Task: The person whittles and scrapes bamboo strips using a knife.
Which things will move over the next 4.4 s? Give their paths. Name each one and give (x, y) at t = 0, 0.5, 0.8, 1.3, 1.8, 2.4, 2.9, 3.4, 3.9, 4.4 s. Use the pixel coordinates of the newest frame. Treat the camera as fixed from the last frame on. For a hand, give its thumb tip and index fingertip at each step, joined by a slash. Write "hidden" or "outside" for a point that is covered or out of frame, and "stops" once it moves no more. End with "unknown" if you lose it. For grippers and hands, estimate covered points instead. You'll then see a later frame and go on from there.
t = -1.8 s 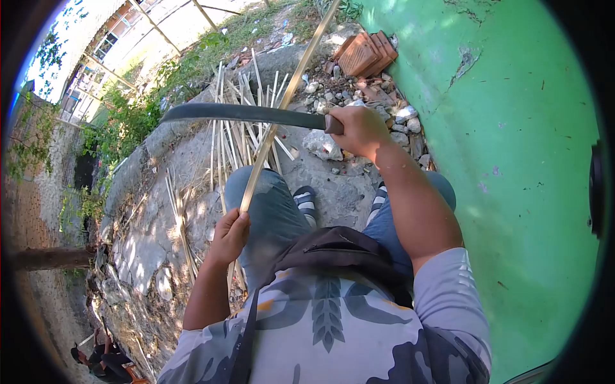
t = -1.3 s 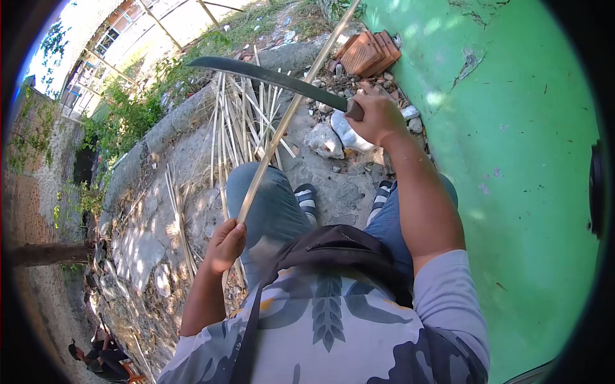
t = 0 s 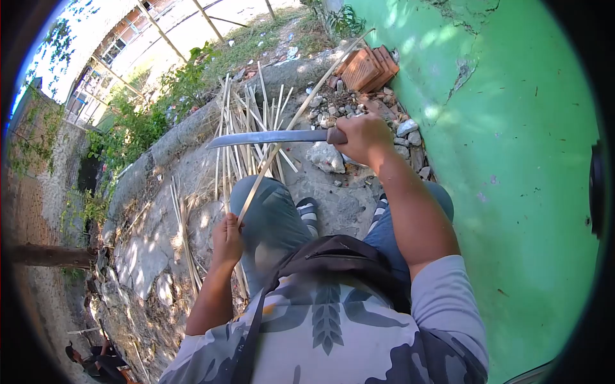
long knife with wooden handle: (283, 136) (274, 120) (254, 167) (253, 150) (270, 118) (260, 139) (268, 125) (303, 77) (274, 141) (275, 148)
thin bamboo strip: (286, 132) (284, 139) (272, 144) (269, 141) (278, 143) (282, 143) (286, 143) (287, 144) (264, 131) (265, 132)
left hand: (229, 213)/(240, 227) (243, 204)/(249, 220) (243, 203)/(251, 218) (243, 203)/(253, 216) (246, 203)/(252, 216) (248, 202)/(255, 215) (249, 201)/(255, 215) (247, 203)/(253, 217) (241, 201)/(251, 210) (240, 201)/(247, 212)
right hand: (335, 141)/(345, 134) (333, 136)/(340, 133) (314, 150)/(323, 149) (314, 148)/(324, 148) (322, 142)/(325, 139) (317, 149)/(325, 146) (324, 144)/(332, 140) (353, 118)/(359, 114) (333, 138)/(331, 137) (330, 140)/(329, 142)

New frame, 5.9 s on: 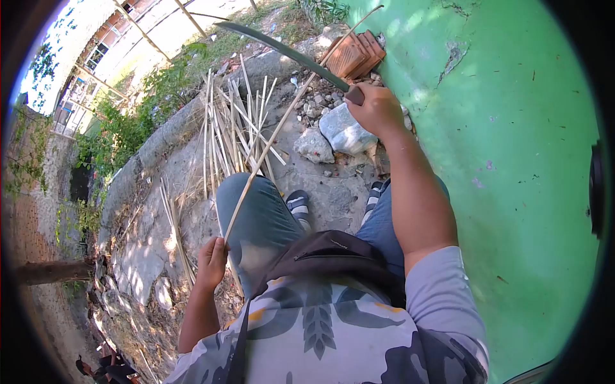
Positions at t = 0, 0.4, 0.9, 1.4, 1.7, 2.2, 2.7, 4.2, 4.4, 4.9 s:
long knife with wooden handle: (296, 56) (307, 45) (233, 102) (221, 119) (239, 124) (255, 142) (237, 158) (236, 163) (263, 135) (264, 150)
thin bamboo strip: (279, 128) (285, 143) (294, 146) (298, 132) (286, 121) (271, 132) (263, 146) (266, 153) (267, 154) (282, 158)
left hand: (218, 238)/(227, 251) (224, 264)/(232, 274) (240, 250)/(225, 235) (258, 203)/(265, 204) (251, 190)/(262, 206) (252, 195)/(259, 209) (252, 194)/(252, 207) (266, 212)/(256, 209) (267, 211)/(257, 210) (275, 212)/(263, 212)
right hand: (349, 102)/(354, 96) (313, 118)/(312, 119) (295, 153)/(295, 143) (297, 159)/(294, 140) (309, 140)/(311, 127) (323, 150)/(321, 145) (304, 150)/(309, 149) (302, 158)/(306, 153) (316, 148)/(318, 148) (327, 153)/(324, 147)

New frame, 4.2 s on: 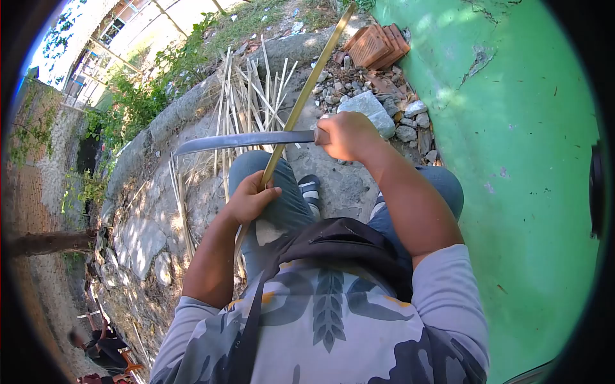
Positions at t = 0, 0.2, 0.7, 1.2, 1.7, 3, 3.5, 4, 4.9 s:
long knife with wooden handle: (255, 139) (285, 113) (285, 129) (276, 131) (277, 125) (305, 69) (250, 120) (253, 132) (372, 35)
thin bamboo strip: (286, 132) (288, 133) (300, 139) (297, 143) (293, 138) (288, 134) (272, 138) (276, 145) (198, 188)
left hand: (281, 192)/(270, 189) (282, 192)/(272, 190) (290, 193)/(276, 193) (289, 192)/(276, 195) (286, 194)/(274, 192) (267, 170)/(270, 184) (259, 167)/(266, 180) (262, 170)/(264, 187) (196, 220)/(197, 220)
right hand: (323, 140)/(327, 136) (339, 132)/(340, 132) (349, 138)/(346, 132) (343, 134)/(346, 130) (344, 130)/(345, 126) (339, 112)/(347, 110) (316, 130)/(327, 126) (322, 128)/(331, 124) (366, 83)/(374, 85)

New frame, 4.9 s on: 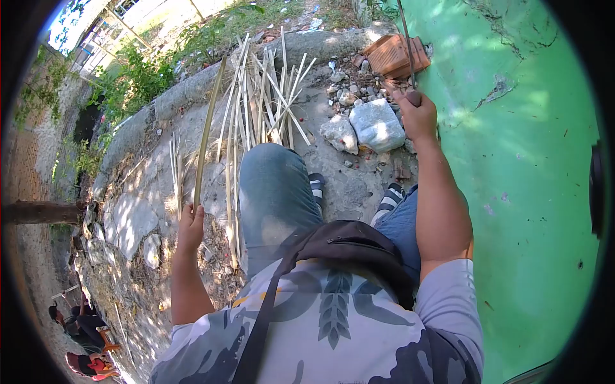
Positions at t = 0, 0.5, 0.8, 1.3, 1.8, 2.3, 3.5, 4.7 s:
long knife with wooden handle: (408, 48) (394, 47) (416, 43) (418, 94) (406, 110) (402, 114) (376, 12) (289, 120)
thin bamboo strip: (200, 173) (138, 169) (180, 204) (180, 204) (180, 204) (180, 204) hidden hidden
thin bamboo strip: hidden hidden (226, 191) (226, 191) (226, 174) (231, 172) (205, 80) (326, 104)
left hand: (199, 206)/(199, 207) (157, 189)/(137, 180) (224, 224)/(209, 220) (247, 230)/(234, 227) (242, 218)/(231, 217) (243, 219)/(236, 218) (203, 191)/(208, 201) (286, 161)/(281, 175)
right hand: (396, 94)/(401, 97) (385, 94)/(394, 102) (400, 89)/(410, 99) (433, 138)/(445, 146) (433, 155)/(444, 156) (428, 153)/(438, 157) (406, 90)/(419, 96) (357, 143)/(361, 136)

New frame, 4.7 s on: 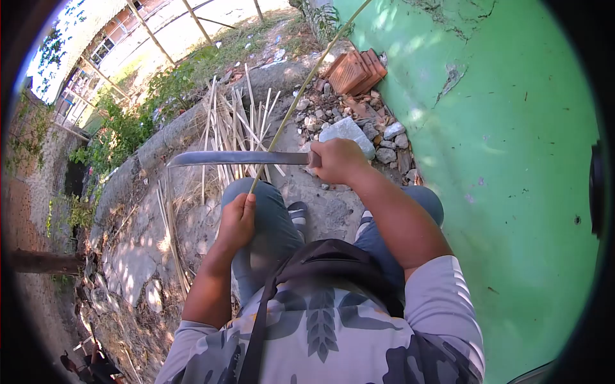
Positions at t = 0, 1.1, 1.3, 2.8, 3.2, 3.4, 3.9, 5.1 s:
long knife with wooden handle: (250, 157) (251, 156) (252, 146) (257, 146) (261, 137) (252, 150) (254, 149) (256, 137)
thin bamboo strip: (277, 137) (275, 151) (274, 148) (274, 144) (273, 145) (270, 145) (271, 144) (250, 121)
left hand: (252, 194)/(252, 208) (255, 197)/(251, 208) (253, 195)/(250, 207) (260, 200)/(250, 209) (265, 205)/(251, 212) (266, 205)/(251, 212) (265, 205)/(251, 212) (254, 197)/(247, 206)
right hand: (314, 166)/(318, 159) (310, 165)/(311, 162) (311, 161)/(311, 159) (318, 159)/(319, 155) (317, 157)/(319, 153) (315, 163)/(317, 158) (316, 155)/(319, 153) (302, 164)/(319, 152)

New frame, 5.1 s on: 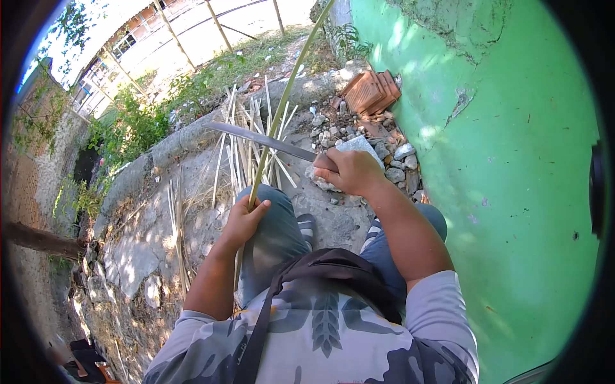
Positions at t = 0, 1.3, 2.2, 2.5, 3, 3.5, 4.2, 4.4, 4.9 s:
long knife with wooden handle: (277, 145) (277, 155) (267, 154) (268, 155) (265, 164) (267, 160) (278, 132) (277, 136) (279, 138)
thin bamboo strip: (273, 130) (283, 144) (294, 146) (292, 145) (296, 152) (290, 150) (283, 149) (285, 150) (287, 153)
left hand: (269, 202)/(261, 209) (276, 206)/(262, 213) (277, 208)/(265, 214) (277, 208)/(264, 214) (278, 208)/(265, 214) (277, 209)/(265, 215) stops
right hand: (317, 174)/(333, 165) (320, 173)/(337, 166) (318, 171)/(328, 166) (316, 174)/(329, 166) (313, 181)/(330, 174) (319, 174)/(335, 168) (322, 162)/(338, 157) stops

